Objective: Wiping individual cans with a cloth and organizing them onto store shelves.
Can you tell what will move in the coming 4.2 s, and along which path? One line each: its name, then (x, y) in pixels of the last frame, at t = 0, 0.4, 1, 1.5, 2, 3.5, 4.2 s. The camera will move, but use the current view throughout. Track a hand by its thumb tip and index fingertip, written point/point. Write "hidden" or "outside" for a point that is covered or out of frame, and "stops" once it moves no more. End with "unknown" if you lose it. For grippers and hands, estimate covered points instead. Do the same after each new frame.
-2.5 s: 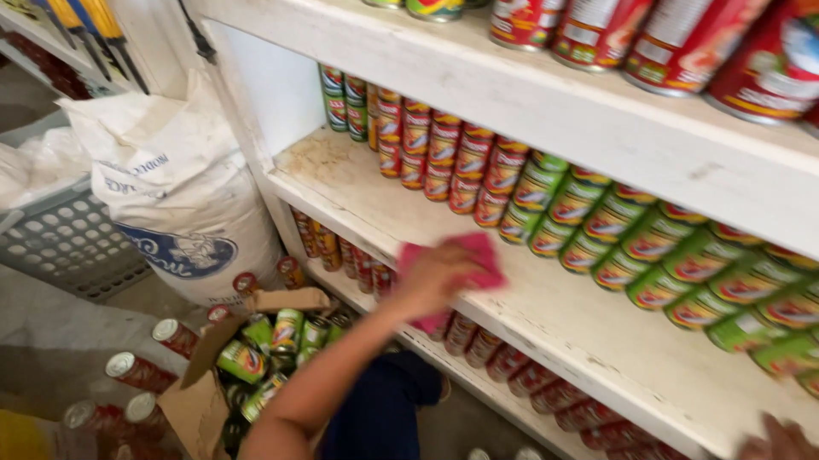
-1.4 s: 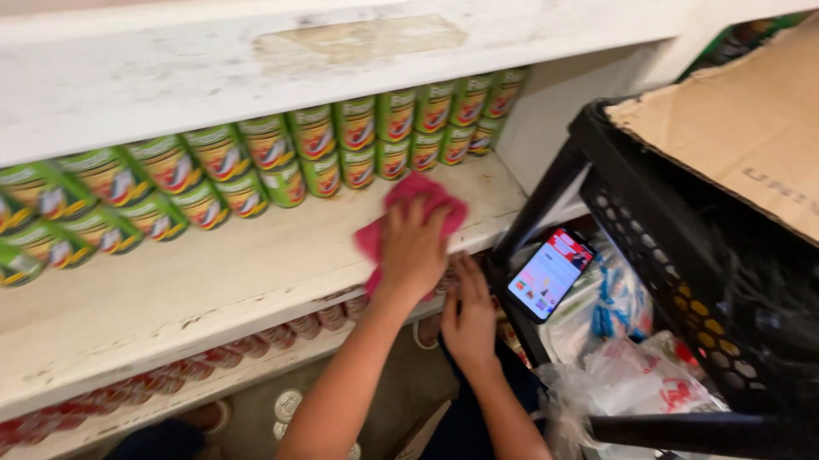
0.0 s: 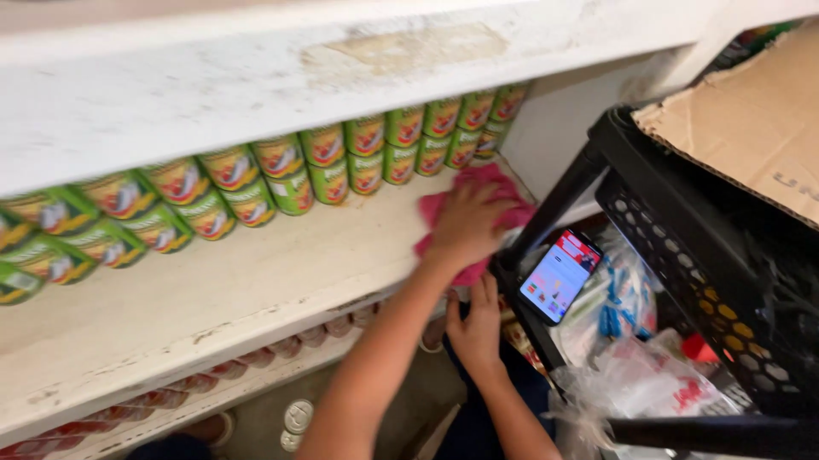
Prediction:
pink cloth: (473, 217) (336, 277) outside (240, 443) (306, 421) (279, 456) (270, 432)
left hand: (501, 229)/(512, 205) (377, 300)/(374, 264) (65, 395)/(37, 388) outside/(195, 428) (293, 453)/(241, 417) outside/(165, 456) outside
right hand: (455, 295)/(466, 272) (450, 287)/(449, 274) (402, 280)/(397, 298) (278, 393)/(275, 362) (325, 375)/(318, 350) (337, 410)/(324, 343) (362, 354)/(357, 325)

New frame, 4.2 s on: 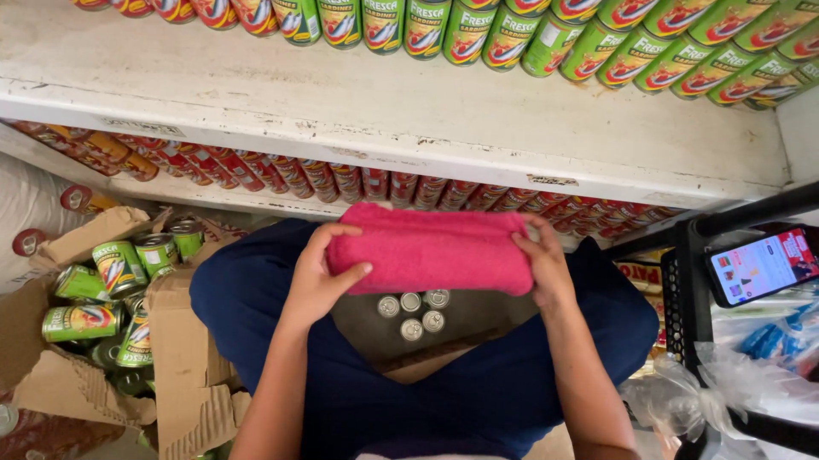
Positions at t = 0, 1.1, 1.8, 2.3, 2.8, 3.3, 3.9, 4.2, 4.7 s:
pink cloth: (430, 250) (436, 268) (400, 226) (305, 223) (381, 233) (449, 178) (421, 193) (415, 208) (422, 212)
green 555 sardine can: hidden hidden hidden (425, 262) (438, 246) (484, 206) (491, 197) (481, 200) (469, 206)
left hand: (370, 267)/(359, 233) (419, 231)/(424, 236) (428, 247)/(380, 179) (267, 224)/(279, 205) (359, 226)/(345, 182) (439, 157)/(450, 116) (447, 206)/(380, 131) (430, 213)/(399, 152) (409, 179)/(381, 151)
right hand: (514, 240)/(519, 216) (488, 245)/(496, 237) (420, 236)/(422, 205) (412, 281)/(420, 242) (458, 216)/(424, 197) (527, 179)/(499, 148) (522, 198)/(506, 155) (446, 210)/(481, 150) (448, 209)/(480, 165)

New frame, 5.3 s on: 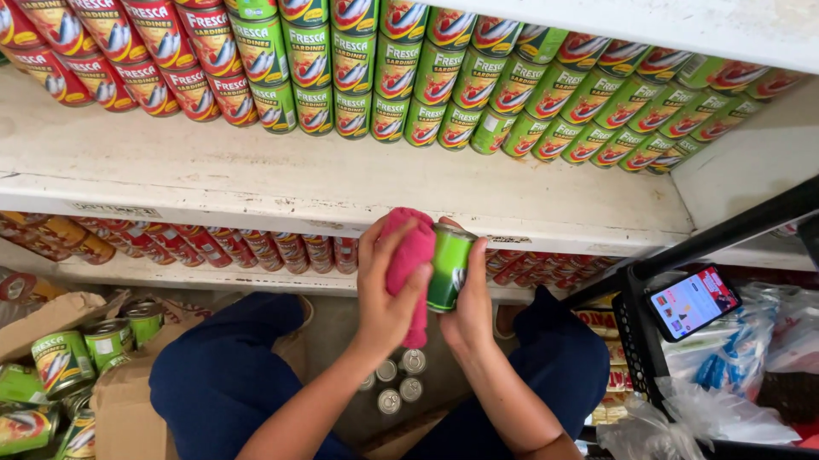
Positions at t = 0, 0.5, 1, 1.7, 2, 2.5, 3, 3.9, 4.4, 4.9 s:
pink cloth: (409, 262) (404, 268) (402, 266) (414, 264) (472, 296) (476, 291) (458, 287) (432, 265) (433, 264) (419, 256)
green 555 sardine can: (448, 267) (451, 266) (449, 271) (455, 274) (482, 268) (495, 275) (475, 265) (455, 244) (456, 245) (451, 251)
left hand: (429, 266)/(410, 224) (422, 273)/(410, 238) (423, 287)/(413, 251) (437, 286)/(429, 251) (492, 327)/(494, 300) (496, 329)/(494, 292) (476, 322)/(468, 284) (452, 298)/(440, 250) (458, 298)/(441, 247) (444, 283)/(430, 234)
right hand: (485, 239)/(445, 219) (488, 243)/(456, 217) (447, 263)/(454, 229) (476, 269)/(473, 241) (516, 272)/(488, 247) (509, 280)/(499, 249) (505, 266)/(475, 240) (475, 248)/(452, 218) (484, 251)/(451, 236) (460, 252)/(447, 223)

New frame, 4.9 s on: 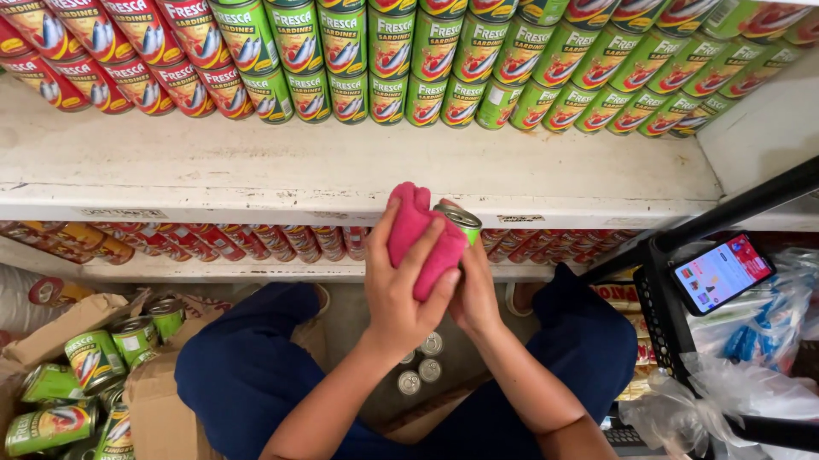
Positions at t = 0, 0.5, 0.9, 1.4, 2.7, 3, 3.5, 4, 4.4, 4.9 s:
pink cloth: (421, 239) (422, 247) (413, 249) (402, 244) (402, 248) (419, 253) (425, 250) (428, 250) (419, 241) (395, 241)
green 555 sardine can: (457, 233) (464, 246) (456, 249) (439, 237) (446, 256) (453, 254) (461, 251) (459, 240) (455, 243) (453, 252)
left hand: (448, 265)/(432, 215) (447, 276)/(432, 226) (431, 261)/(416, 213) (420, 260)/(396, 209) (412, 246)/(400, 202) (442, 286)/(425, 233) (443, 283)/(432, 232) (447, 283)/(438, 236) (440, 268)/(430, 221) (401, 237)/(387, 204)
right hand: (465, 233)/(452, 203) (494, 225)/(460, 197) (468, 237)/(469, 205) (457, 242)/(452, 207) (481, 237)/(448, 224) (487, 235)/(462, 212) (479, 243)/(461, 216) (474, 239)/(455, 220) (482, 233)/(449, 219) (490, 228)/(446, 216)

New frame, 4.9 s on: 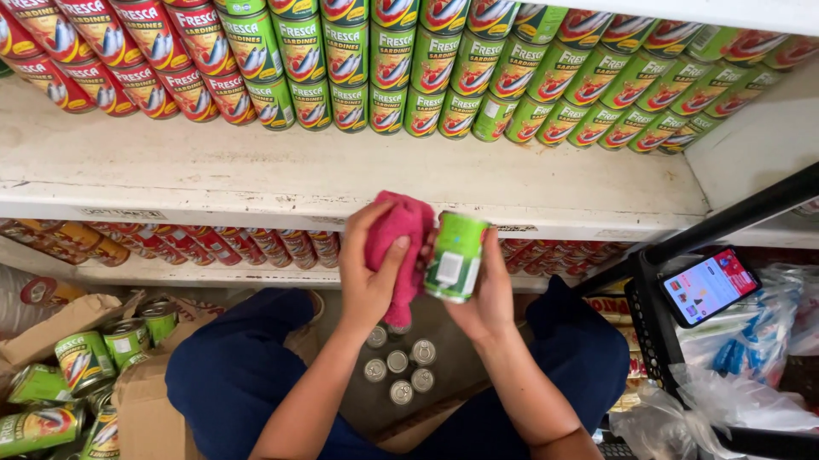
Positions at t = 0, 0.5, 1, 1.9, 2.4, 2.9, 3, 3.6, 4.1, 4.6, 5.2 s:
pink cloth: (399, 245) (422, 256) (411, 261) (406, 284) (356, 234) (392, 248) (374, 243) (383, 244) (394, 249) (390, 240) (383, 274)
green 555 sardine can: (456, 257) (477, 229) (473, 228) (470, 233) (476, 233) (448, 238) (440, 243) (441, 249) (450, 239) (445, 244) (444, 245)
left hand: (406, 241)/(393, 209) (436, 271)/(432, 251) (431, 271)/(422, 248) (420, 272)/(414, 251) (376, 240)/(367, 211) (404, 276)/(417, 249) (394, 265)/(400, 238) (404, 254)/(400, 228) (416, 257)/(411, 232) (412, 255)/(411, 232) (412, 282)/(409, 261)
right hand: (492, 234)/(449, 222) (506, 220)/(463, 208) (502, 224)/(463, 208) (496, 233)/(470, 209) (445, 252)/(494, 209) (437, 253)/(446, 219) (436, 259)/(444, 222) (435, 263)/(440, 227) (442, 257)/(444, 219) (440, 262)/(435, 223) (441, 262)/(433, 234)

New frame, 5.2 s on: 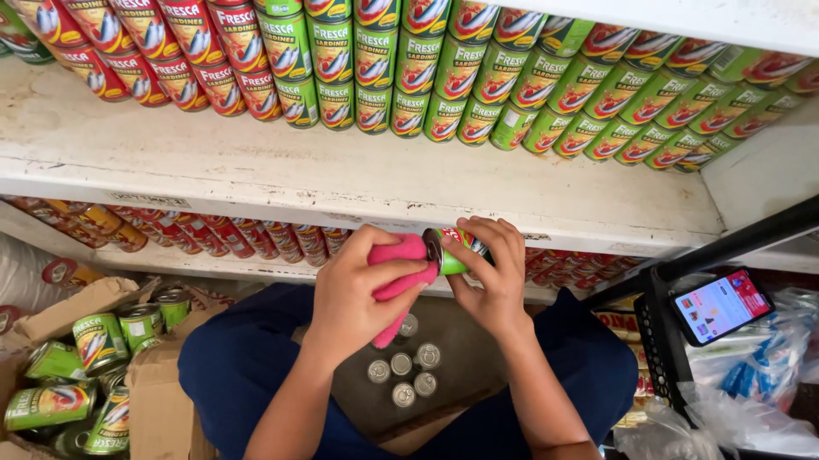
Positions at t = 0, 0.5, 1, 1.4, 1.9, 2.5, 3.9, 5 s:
pink cloth: (398, 275) (381, 197) (401, 190) (401, 190) (401, 190) (377, 187) (38, 162) outside
green 555 sardine can: (457, 250) (581, 217) (600, 195) (589, 191) (577, 192) (481, 175) (89, 111) (37, 70)
left hand: (424, 285)/(423, 264) (421, 204)/(422, 176) (573, 227)/(584, 193) (565, 205)/(564, 188) (560, 218)/(552, 193) (447, 200)/(443, 170) (89, 169)/(44, 121) (45, 124)/outside
right hand: (453, 267)/(447, 239) (544, 206)/(611, 196) (573, 229)/(636, 180) (572, 224)/(602, 200) (561, 222)/(593, 202) (476, 206)/(497, 179) (114, 150)/(117, 113) (66, 123)/(78, 68)

